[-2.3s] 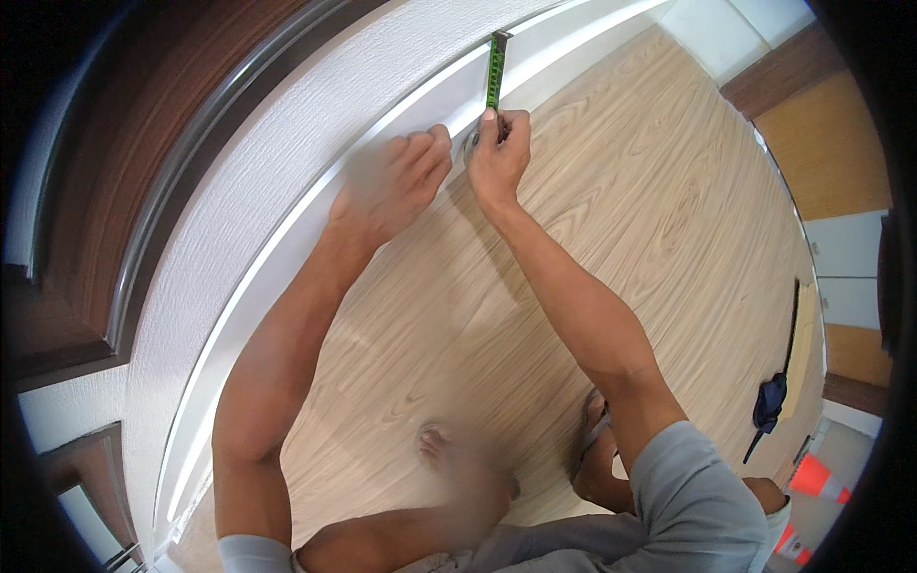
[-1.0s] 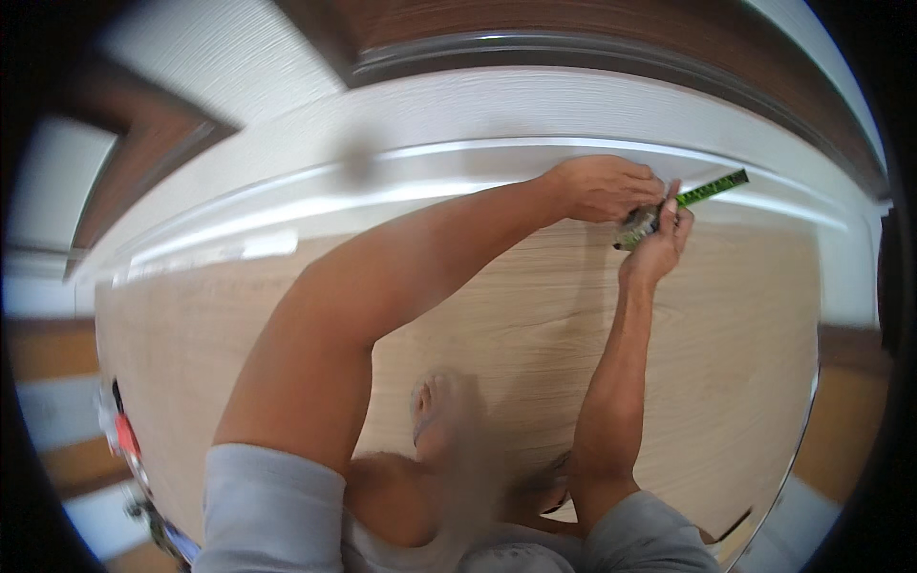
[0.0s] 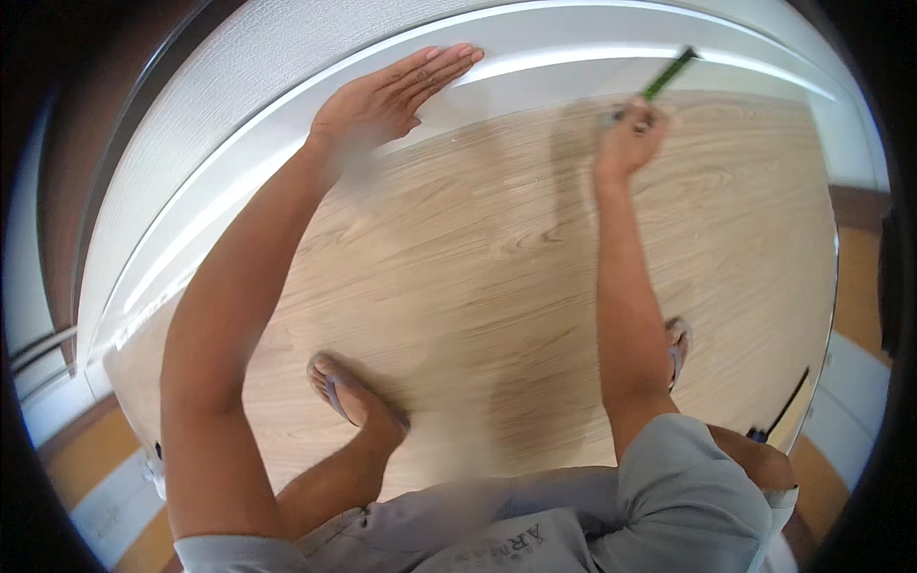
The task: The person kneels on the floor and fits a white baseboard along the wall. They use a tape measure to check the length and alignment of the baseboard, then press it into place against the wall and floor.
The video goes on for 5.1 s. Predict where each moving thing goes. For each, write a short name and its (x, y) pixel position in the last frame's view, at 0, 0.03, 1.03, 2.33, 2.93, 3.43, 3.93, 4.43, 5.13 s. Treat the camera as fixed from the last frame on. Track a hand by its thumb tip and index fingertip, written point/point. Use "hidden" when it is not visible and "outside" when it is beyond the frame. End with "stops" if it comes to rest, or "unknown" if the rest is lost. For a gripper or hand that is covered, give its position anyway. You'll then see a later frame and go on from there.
tape measure with green blade: (622, 119) (601, 126) (489, 99) (481, 99) (476, 99) (471, 91) (490, 95) stops
long white baseboard: (415, 69) (401, 74) hidden (429, 55) (428, 53) (426, 50) (425, 36) (423, 42) (413, 51)
right hand: (638, 96)/(641, 101) (615, 97)/(619, 100) (504, 72)/(508, 75) (499, 69)/(501, 75) (494, 69)/(499, 76) (485, 65)/(488, 71) stops

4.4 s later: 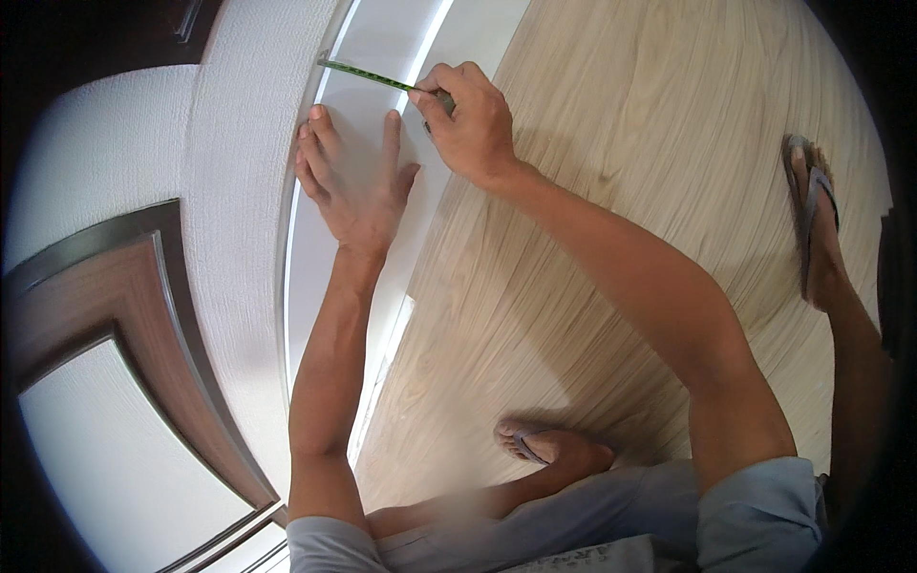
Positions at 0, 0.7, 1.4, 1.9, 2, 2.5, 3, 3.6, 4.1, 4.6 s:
tape measure with green blade: (440, 105) (440, 110) (444, 118) (473, 130) (471, 138) (466, 131) (403, 278) (390, 260) (398, 263) (386, 262)
long white baseboard: (358, 122) (360, 134) (367, 139) (370, 158) (360, 170) (359, 183) (338, 200) (346, 214) (339, 227) (320, 256)
left hand: (414, 169)/(398, 117) (420, 164)/(408, 114) (415, 150)/(410, 114) (410, 156)/(403, 106) (393, 195)/(390, 145) (366, 284)/(362, 245) (369, 288)/(355, 238) (370, 262)/(365, 226) (368, 273)/(365, 260) (335, 301)/(331, 277)
right hand: (420, 96)/(427, 96) (417, 91)/(424, 92) (425, 89)/(430, 89) (457, 89)/(462, 88) (455, 89)/(461, 89) (435, 91)/(454, 83) (390, 255)/(395, 252) (370, 231)/(379, 227) stops

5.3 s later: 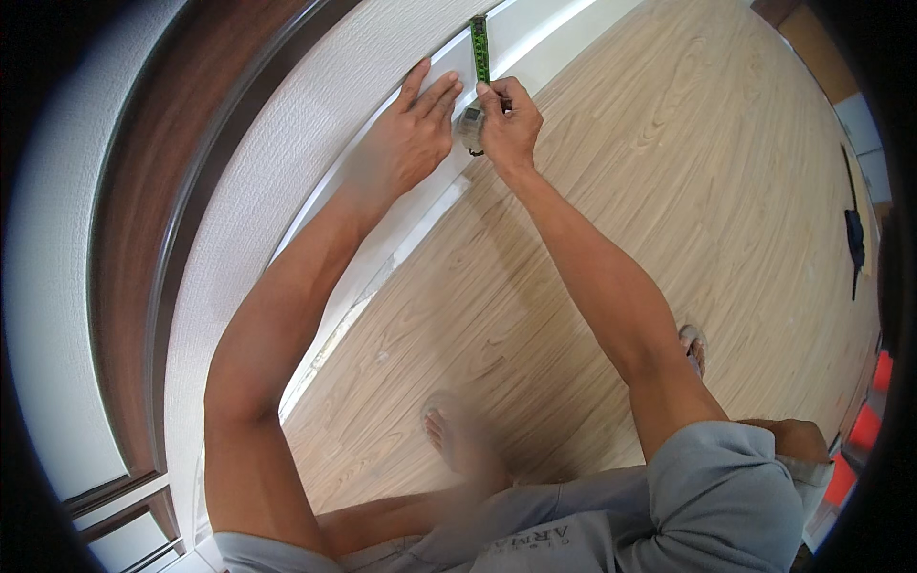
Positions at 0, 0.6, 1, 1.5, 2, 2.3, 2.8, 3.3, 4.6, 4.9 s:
tape measure with green blade: (471, 126) (475, 127) (476, 125) (476, 125) (515, 166) (530, 219) (523, 200) (483, 175) (506, 110) (495, 128)
long white baseboard: (458, 66) (458, 67) (456, 67) (455, 68) (458, 62) (448, 64) (443, 82) (428, 105) (330, 223) (345, 200)
left hand: (430, 126)/(446, 94) (431, 125)/(445, 94) (426, 124)/(443, 94) (430, 122)/(448, 93) (427, 118)/(453, 86) (428, 120)/(444, 91) (436, 139)/(451, 97) (465, 136)/(463, 93) (265, 436)/(268, 433) (236, 443)/(249, 434)
right hand: (480, 88)/(484, 94) (482, 90)/(488, 96) (482, 88)/(487, 93) (482, 87)/(485, 92) (525, 132)/(527, 138) (532, 187)/(538, 193) (527, 159)/(521, 169) (493, 126)/(484, 121) (491, 68)/(492, 59) (473, 74)/(476, 68)

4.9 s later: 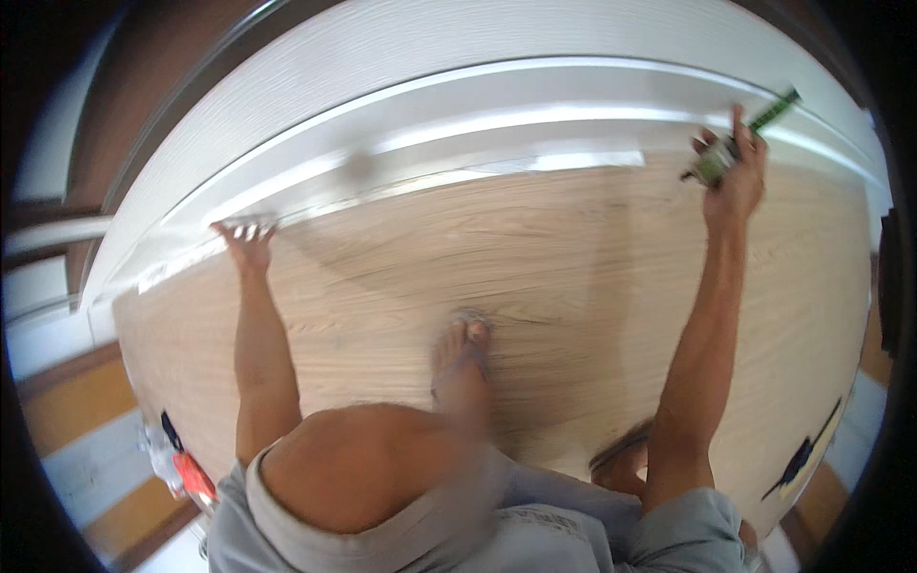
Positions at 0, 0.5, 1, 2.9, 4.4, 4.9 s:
tape measure with green blade: (715, 162) (678, 157) (660, 150) (666, 150) (650, 136) (650, 136)
long white baseboard: (573, 89) (628, 86) (632, 85) (660, 90) (639, 84) (635, 84)
left hand: (210, 227)/(224, 225) (205, 223)/(215, 220) (209, 216)/(213, 221) (564, 158)/(635, 93) (573, 97)/(641, 87) (570, 124)/(640, 89)
right hand: (743, 123)/(737, 116) (714, 127)/(706, 129) (694, 118)/(694, 102) (701, 124)/(696, 114) (685, 110)/(679, 118) (685, 108)/(679, 117)

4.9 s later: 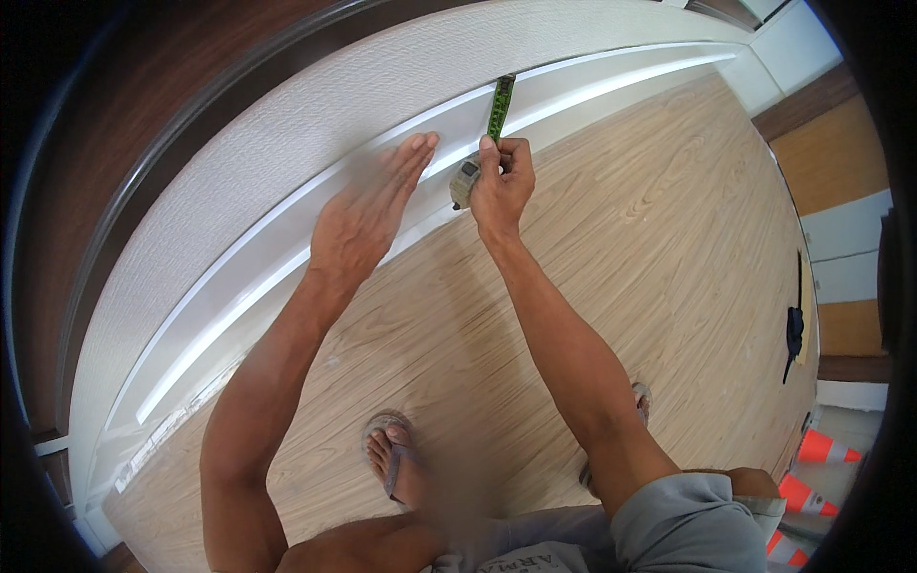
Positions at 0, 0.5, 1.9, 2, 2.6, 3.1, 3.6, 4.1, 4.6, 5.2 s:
tape measure with green blade: (466, 182) (447, 219) (416, 221) (414, 213) (415, 214) (413, 216) (410, 216) (451, 252) (514, 332) (514, 332)
long white baseboard: (427, 145) (393, 167) (388, 175) (386, 168) (387, 168) (391, 166) (391, 166) (417, 148) (442, 118) (499, 75)
left hand: (389, 213)/(429, 149) (392, 189)/(433, 146) (390, 216)/(396, 200) (387, 211)/(394, 197) (386, 209)/(399, 179) (386, 210)/(404, 180) (358, 238)/(389, 190) (350, 252)/(361, 199) (322, 256)/(338, 203) (279, 287)/(306, 217)
right hand: (486, 136)/(486, 147) (467, 179)/(472, 184) (428, 181)/(434, 188) (426, 175)/(433, 184) (423, 174)/(430, 181) (424, 175)/(431, 181) (425, 174)/(431, 180) (449, 212)/(453, 216) (472, 292)/(479, 279) (566, 39)/(543, 36)

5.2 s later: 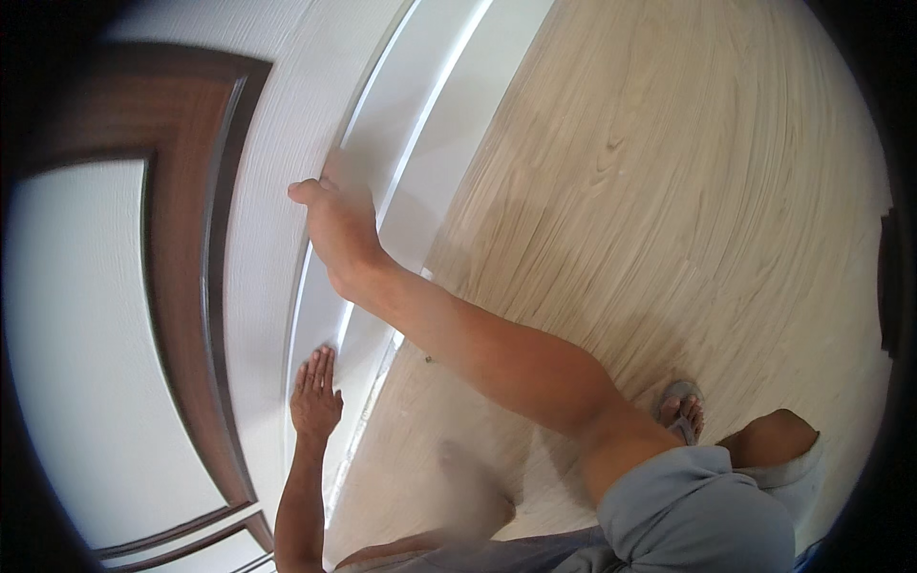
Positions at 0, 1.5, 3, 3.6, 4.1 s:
long white baseboard: (352, 179) (368, 156) (391, 73) (415, 34) (424, 23)
left hand: (338, 393)/(327, 351) (346, 379)/(336, 331) (378, 298)/(332, 229) (379, 305)/(333, 235) (372, 265)/(354, 194)
right hand: (301, 184)/(317, 156) (398, 149)/(373, 83) (368, 119)/(408, 65) (398, 0)/outside (395, 7)/outside

